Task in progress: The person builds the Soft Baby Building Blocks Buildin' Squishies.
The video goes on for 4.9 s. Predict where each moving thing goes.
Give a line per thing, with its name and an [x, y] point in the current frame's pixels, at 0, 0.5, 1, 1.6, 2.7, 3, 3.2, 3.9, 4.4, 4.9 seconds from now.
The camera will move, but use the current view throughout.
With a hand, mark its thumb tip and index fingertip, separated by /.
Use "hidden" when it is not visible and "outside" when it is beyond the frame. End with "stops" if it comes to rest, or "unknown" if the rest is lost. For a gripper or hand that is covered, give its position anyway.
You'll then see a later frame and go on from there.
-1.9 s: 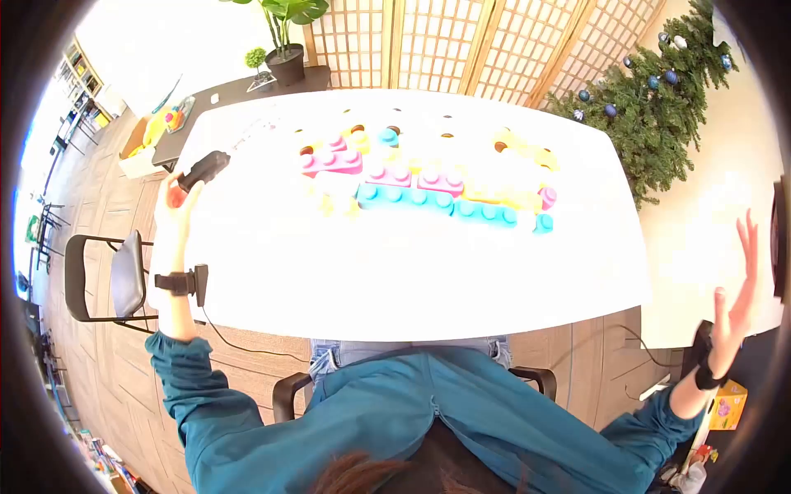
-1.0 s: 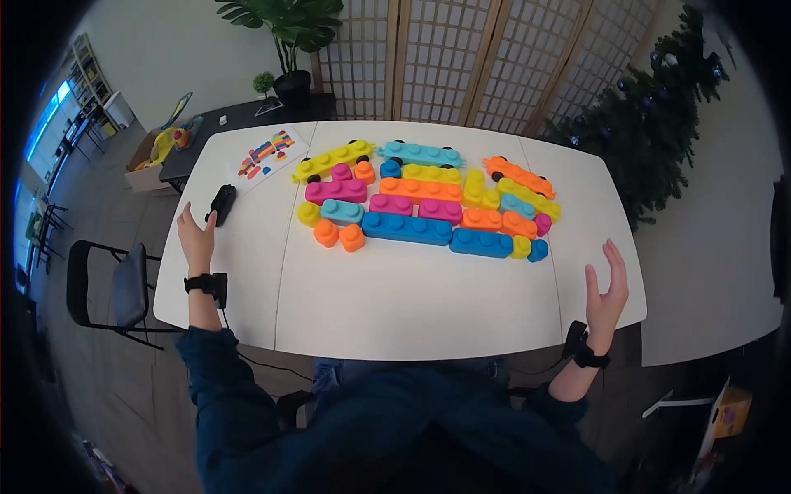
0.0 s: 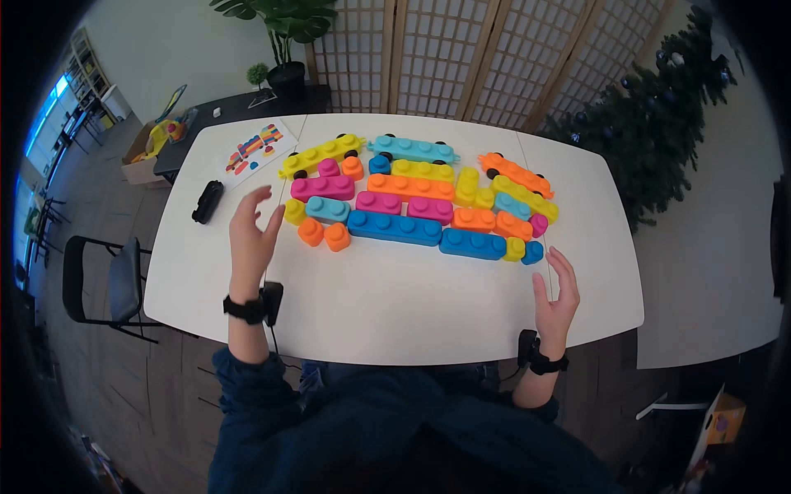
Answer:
yellow wheeled base: [321, 153] [329, 147] [329, 164] [427, 277] stops
pink single-stud block: [329, 168] [329, 168] [329, 168] [329, 168] [329, 168] [329, 168] [329, 168] [339, 166] [390, 271] [391, 271]
left hand: [281, 206]/[270, 187] [308, 166]/[306, 144] [300, 191]/[302, 154] [399, 290]/[411, 258] [384, 286]/[393, 260] [362, 249]/[361, 222] [329, 180]/[324, 161] [336, 168]/[330, 150] [387, 279]/[391, 255] [391, 279]/[389, 256]
right hand: [536, 273]/[548, 254] [540, 274]/[549, 253] [531, 266]/[541, 246] [470, 288]/[470, 263] stops

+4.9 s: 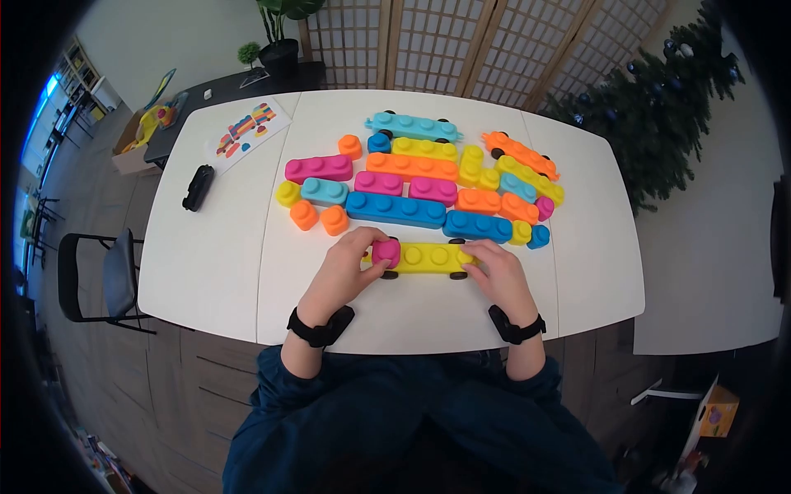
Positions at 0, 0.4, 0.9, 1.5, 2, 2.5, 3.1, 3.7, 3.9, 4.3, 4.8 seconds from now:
pink three-stud block: [319, 168] [319, 168] [319, 168] [320, 167] [421, 212] [454, 246] [438, 255] stops
left hand: [386, 260]/[384, 237] [391, 270]/[391, 236] [364, 242]/[362, 201] [296, 166]/[292, 154] [384, 212]/[379, 192] [398, 260]/[403, 225] [387, 264]/[389, 238] [388, 264]/[389, 238] [389, 264]/[390, 238] [371, 253]/[374, 227] [282, 199]/[291, 178]
right hand: [466, 264]/[465, 247] [464, 265]/[464, 249] [465, 266]/[465, 250] [466, 266]/[466, 250] [464, 254]/[480, 206] [462, 262]/[460, 223] [452, 270]/[443, 239] [469, 264]/[472, 235] stops

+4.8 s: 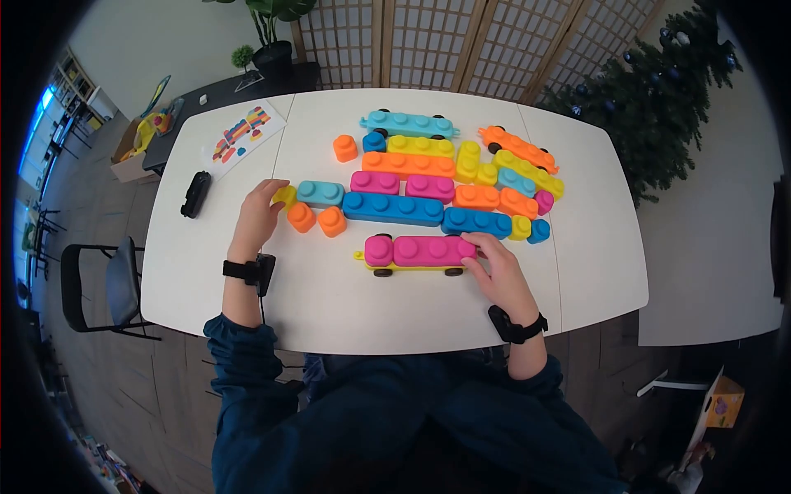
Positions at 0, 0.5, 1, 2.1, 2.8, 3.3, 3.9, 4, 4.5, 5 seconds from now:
yellow wheeled base: [418, 268] [414, 269] hidden [409, 269] [410, 271] [411, 270] [408, 269] [409, 270] [407, 271] [400, 271]
pink single-stud block: [375, 251] [372, 251] hidden [366, 252] [374, 263] [370, 254] [369, 252] [369, 252] [366, 251] [358, 251]
pink three-stud block: [431, 251] [428, 251] hidden [426, 252] [428, 255] [427, 262] [425, 266] [424, 265] [423, 267] [416, 267]
yellow single-stud block: [283, 196] [354, 219] [400, 248] [396, 247] [398, 252] [398, 248] [397, 249] [396, 248] [395, 247] [387, 248]
light blue two-stud block: [320, 193] [320, 193] [320, 193] [321, 194] [424, 218] [453, 241] [441, 247] [441, 246] [442, 249] [434, 250]
orange single-stud block: [302, 217] [302, 217] [302, 217] [302, 217] [302, 217] [302, 217] [302, 217] [302, 217] [302, 217] [310, 202]
left hand: [279, 201]/[287, 180] [351, 225]/[349, 200] [401, 253]/[402, 232] [307, 190]/[300, 177] [408, 221]/[398, 195] [386, 264]/[388, 226] [375, 258]/[386, 231] [375, 258]/[386, 231] [321, 226]/[311, 196] [317, 214]/[310, 183]

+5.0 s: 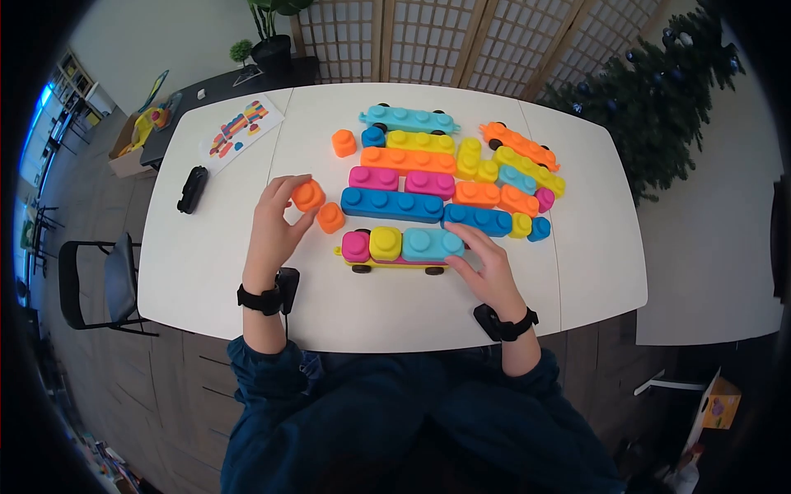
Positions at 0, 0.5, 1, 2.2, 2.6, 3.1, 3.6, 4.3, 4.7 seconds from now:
yellow wheeled base: [398, 266] [412, 267] [419, 266] [411, 271] [397, 268] [396, 269] [397, 269] [390, 269] [319, 235]
pink three-stud block: [414, 262] hidden hidden [424, 268] [412, 265] [411, 265] [411, 264] [404, 264] [322, 225]
yellow single-stud block: [386, 242] [386, 249] [387, 250] hidden [378, 244] [377, 245] [379, 245] [368, 246] [274, 223]
light blue two-stud block: [433, 245] [442, 246] [440, 245] [438, 256] [424, 259] [423, 259] [423, 259] [414, 260] [323, 212]
orange single-stud block: [308, 195] [416, 239] [415, 240] [412, 237] [413, 239] [412, 239] [412, 239] [402, 240] [294, 199]
orange single-stud block: [330, 217] [330, 217] [330, 217] [447, 218] [447, 240] [447, 239] [447, 239] [437, 239] [329, 183]
left hand: [315, 208]/[308, 176] [414, 256]/[427, 214] [409, 257]/[418, 218] [434, 245]/[450, 187] [375, 263]/[378, 222] [375, 263]/[377, 225] [381, 261]/[385, 227] [361, 266]/[370, 225] [292, 245]/[282, 202]
right hand: [446, 256]/[449, 222] [440, 259]/[446, 222] [440, 259]/[444, 224] [449, 239]/[458, 189] [453, 255]/[456, 220] [448, 255]/[455, 223] [445, 256]/[453, 218] [433, 265]/[442, 218] [446, 269]/[456, 219]

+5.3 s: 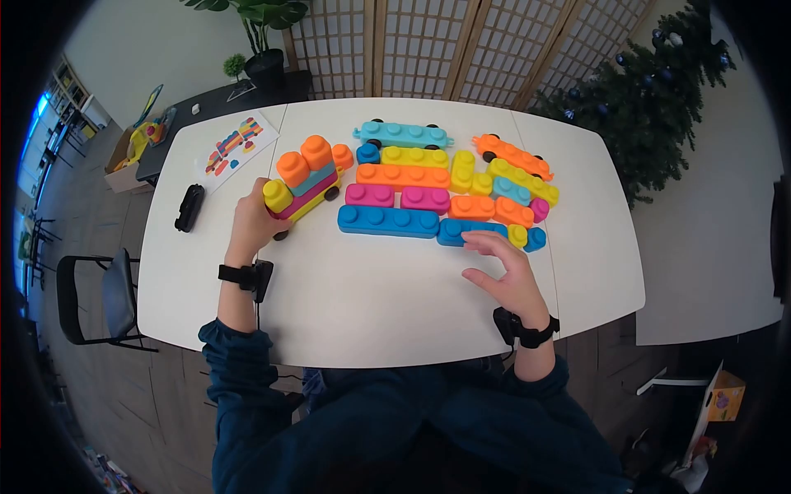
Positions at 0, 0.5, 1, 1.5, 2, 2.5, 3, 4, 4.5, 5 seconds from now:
light blue wheeled base: [403, 133] [403, 133] [396, 133] [415, 116] [450, 233] [419, 273] [417, 272] [416, 272] [416, 272] [418, 282]
orange four-stud block: [403, 175] [403, 175] [403, 175] [403, 175] [403, 175] [403, 175] [403, 175] [403, 175] [425, 175] [424, 262]
left hand: [288, 217]/[274, 185] [294, 207]/[274, 163] [328, 254]/[320, 235] [331, 257]/[325, 247] [362, 272]/[340, 225] [384, 296]/[388, 253] [379, 294]/[382, 254] [382, 292]/[384, 253] [383, 292]/[384, 252] [387, 291]/[370, 231]
right hand: [464, 273]/[466, 233] [494, 167]/[496, 144] [421, 138]/[416, 120] [438, 137]/[436, 114] [480, 250]/[468, 213] [447, 284]/[438, 257] [457, 277]/[458, 257] [439, 179]/[445, 166] [467, 188]/[476, 177] [470, 268]/[476, 248]

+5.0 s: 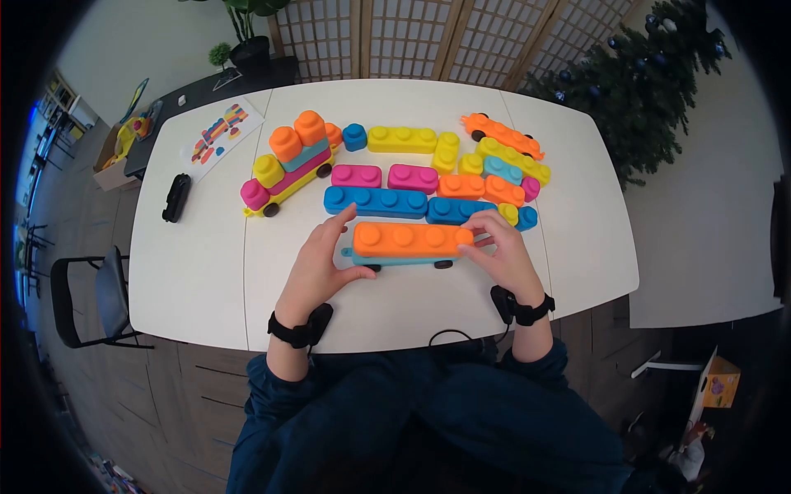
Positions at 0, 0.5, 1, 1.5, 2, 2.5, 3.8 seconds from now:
blue single-stud block: [355, 137] [355, 137] [355, 137] [355, 137] [355, 137] hidden [364, 243]
left hand: [376, 270]/[357, 209] [368, 258]/[362, 226] [368, 254]/[360, 223] [371, 256]/[366, 223] [363, 177]/[364, 151] [355, 128]/[360, 128] [361, 248]/[370, 226]

